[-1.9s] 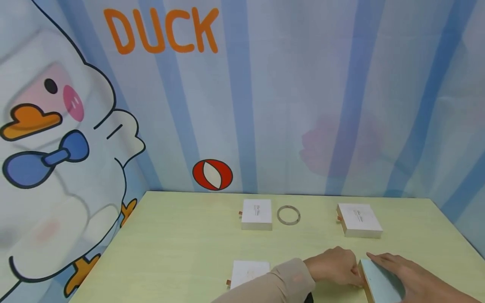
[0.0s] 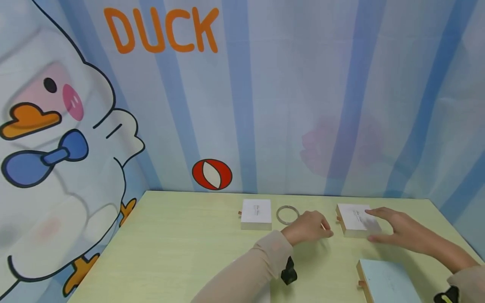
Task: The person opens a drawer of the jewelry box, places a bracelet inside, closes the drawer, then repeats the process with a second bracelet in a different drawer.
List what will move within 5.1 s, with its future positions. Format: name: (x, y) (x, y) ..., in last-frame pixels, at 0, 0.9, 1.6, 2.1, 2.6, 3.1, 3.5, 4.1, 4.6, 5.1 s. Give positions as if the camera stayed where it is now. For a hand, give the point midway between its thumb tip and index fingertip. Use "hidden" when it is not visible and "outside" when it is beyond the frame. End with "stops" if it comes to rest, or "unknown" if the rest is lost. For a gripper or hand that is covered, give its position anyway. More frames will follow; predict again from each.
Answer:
left hand: (324, 227) (325, 213) (330, 215) (328, 216) (329, 217) (328, 216) (327, 216) (326, 215) stops
right hand: (356, 218) (341, 210) (333, 212) stops

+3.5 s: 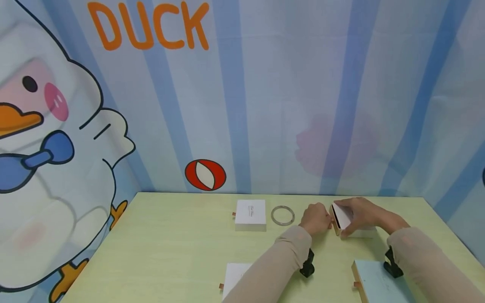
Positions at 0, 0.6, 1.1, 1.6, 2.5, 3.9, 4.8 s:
left hand: (322, 215) (320, 215) (319, 215) (317, 215) (315, 215) (309, 214) (306, 213)

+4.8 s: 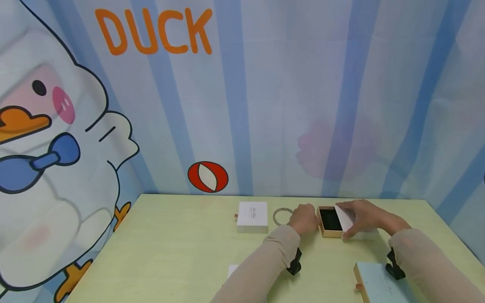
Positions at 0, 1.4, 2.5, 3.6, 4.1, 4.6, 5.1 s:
left hand: (308, 215) (304, 215) (302, 215) (300, 216) (300, 214) (301, 212) (295, 214)

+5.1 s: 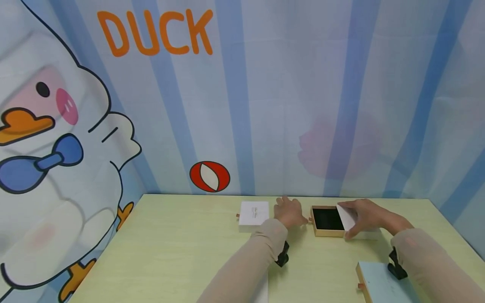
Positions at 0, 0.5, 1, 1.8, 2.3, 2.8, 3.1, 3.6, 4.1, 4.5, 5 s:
silver bangle bracelet: hidden hidden hidden hidden hidden hidden hidden (319, 212) (325, 212) (330, 213) (333, 216)
left hand: (297, 213) (292, 212) (291, 212) (293, 214) (295, 212) (302, 212) (306, 211) (314, 211) (320, 212) (324, 212) (326, 213)

